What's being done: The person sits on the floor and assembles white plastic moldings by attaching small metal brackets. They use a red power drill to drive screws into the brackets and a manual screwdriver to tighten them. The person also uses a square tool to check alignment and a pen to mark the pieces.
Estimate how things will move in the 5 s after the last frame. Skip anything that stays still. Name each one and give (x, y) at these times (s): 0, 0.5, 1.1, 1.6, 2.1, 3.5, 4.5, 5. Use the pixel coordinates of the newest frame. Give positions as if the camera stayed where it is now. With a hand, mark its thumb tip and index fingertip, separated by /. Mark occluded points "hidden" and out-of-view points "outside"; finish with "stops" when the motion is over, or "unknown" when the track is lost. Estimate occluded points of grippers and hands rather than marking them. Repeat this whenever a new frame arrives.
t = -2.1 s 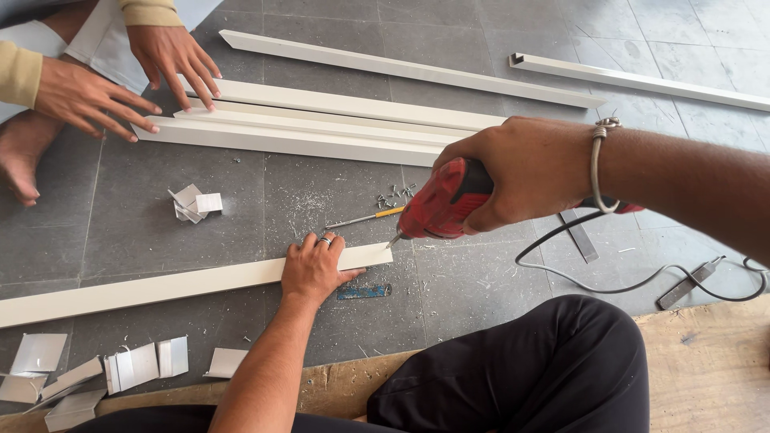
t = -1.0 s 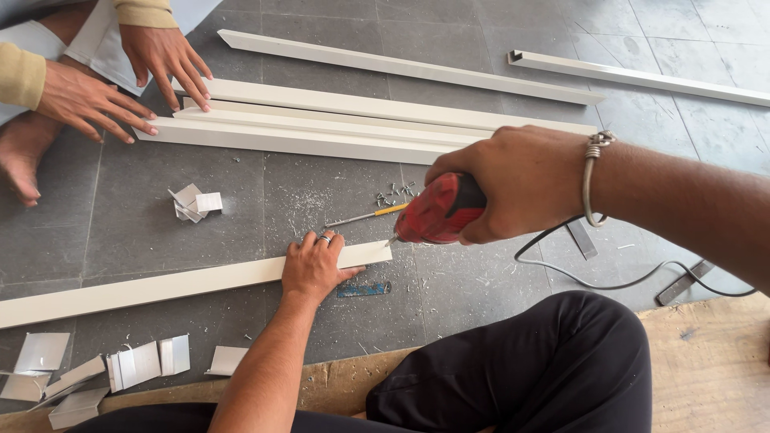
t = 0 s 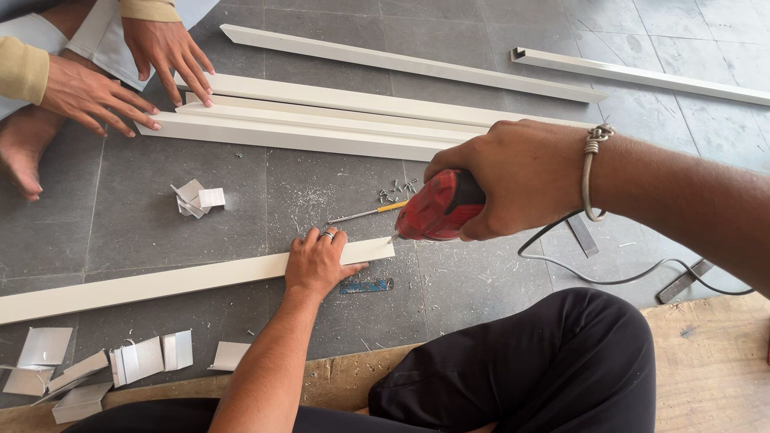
red power drill: (440, 207) (442, 222) (581, 220) (547, 262) stops
green-handled yellow screwdriver: (390, 208) (390, 208) (390, 208) (390, 208) (426, 207) (488, 301) (351, 350) (410, 310)
left hand: (363, 270)/(339, 243) (363, 271)/(337, 242) (363, 273)/(338, 239) (354, 276)/(331, 249) (354, 273)/(333, 247) (360, 266)/(344, 235) (366, 264)/(352, 233) (374, 259)/(358, 228)
right hand: (464, 244)/(443, 194) (477, 249)/(420, 209) (599, 206)/(588, 222) (530, 217)/(533, 204) (473, 203)/(469, 188) (493, 235)/(508, 221) (458, 217)/(472, 209) (495, 218)/(497, 201)

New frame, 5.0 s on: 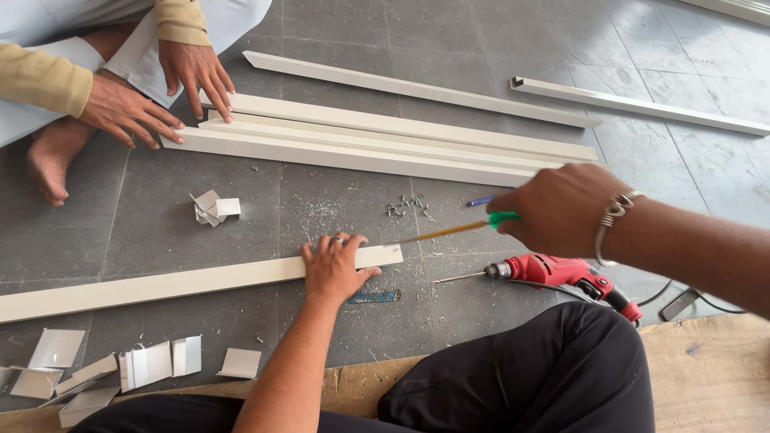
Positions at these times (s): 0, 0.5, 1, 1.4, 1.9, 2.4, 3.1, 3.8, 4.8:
green-handled yellow screwdriver: (457, 230) (471, 236) (470, 238) (471, 240) (461, 244) (449, 248) (444, 239) (453, 237) (490, 208)
left hand: (379, 275)/(363, 244) (394, 271)/(388, 249) (396, 271)/(390, 250) (396, 271)/(390, 250) (394, 270)/(389, 250) (394, 271)/(390, 252) (392, 272)/(391, 251) (388, 260)/(390, 255) (394, 260)/(378, 257)
right hand: (500, 230)/(501, 215) (516, 240)/(516, 231) (517, 239)/(520, 230) (516, 240)/(522, 234) (497, 250)/(522, 254) (496, 258)/(495, 235) (483, 247)/(481, 216) (484, 246)/(487, 227) (539, 211)/(533, 204)

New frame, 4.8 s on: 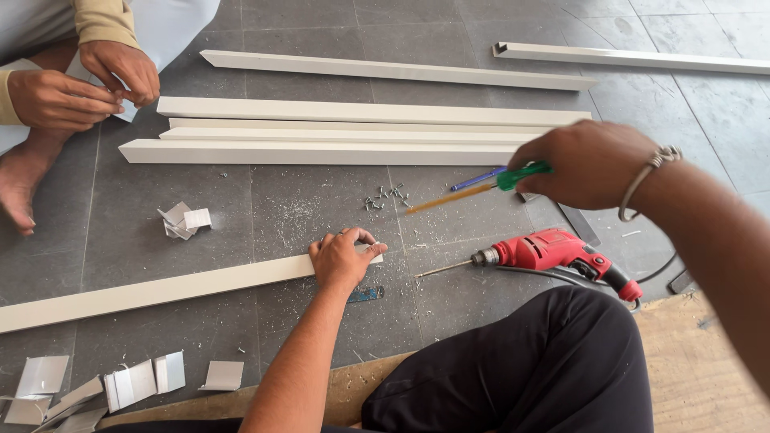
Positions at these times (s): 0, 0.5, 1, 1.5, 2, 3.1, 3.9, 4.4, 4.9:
green-handled yellow screwdriver: (469, 192) (431, 223) (427, 205) stops
blue pen: (478, 179) (478, 179) (478, 179) (478, 179) (475, 188) (434, 235) (406, 245) (410, 243) (418, 246)
small metal angle bracket: (197, 218) (197, 218) (195, 220) (294, 232) (347, 252) (371, 257) (369, 249) stops
left hand: (386, 251)/(371, 249) (368, 245)/(352, 215) (252, 239)/(234, 203) (287, 223)/(293, 216) (361, 267)/(349, 247) (373, 243)/(368, 250) (360, 227)/(372, 247) (363, 228)/(378, 248) (366, 228)/(376, 249)
right hand: (524, 191)/(519, 183) (475, 225)/(474, 206) (401, 241)/(399, 223) (492, 178)/(481, 167) (492, 196)/(488, 182) (408, 234)/(408, 226) (380, 254)/(393, 233) (382, 254)/(398, 233) (385, 252)/(401, 238)

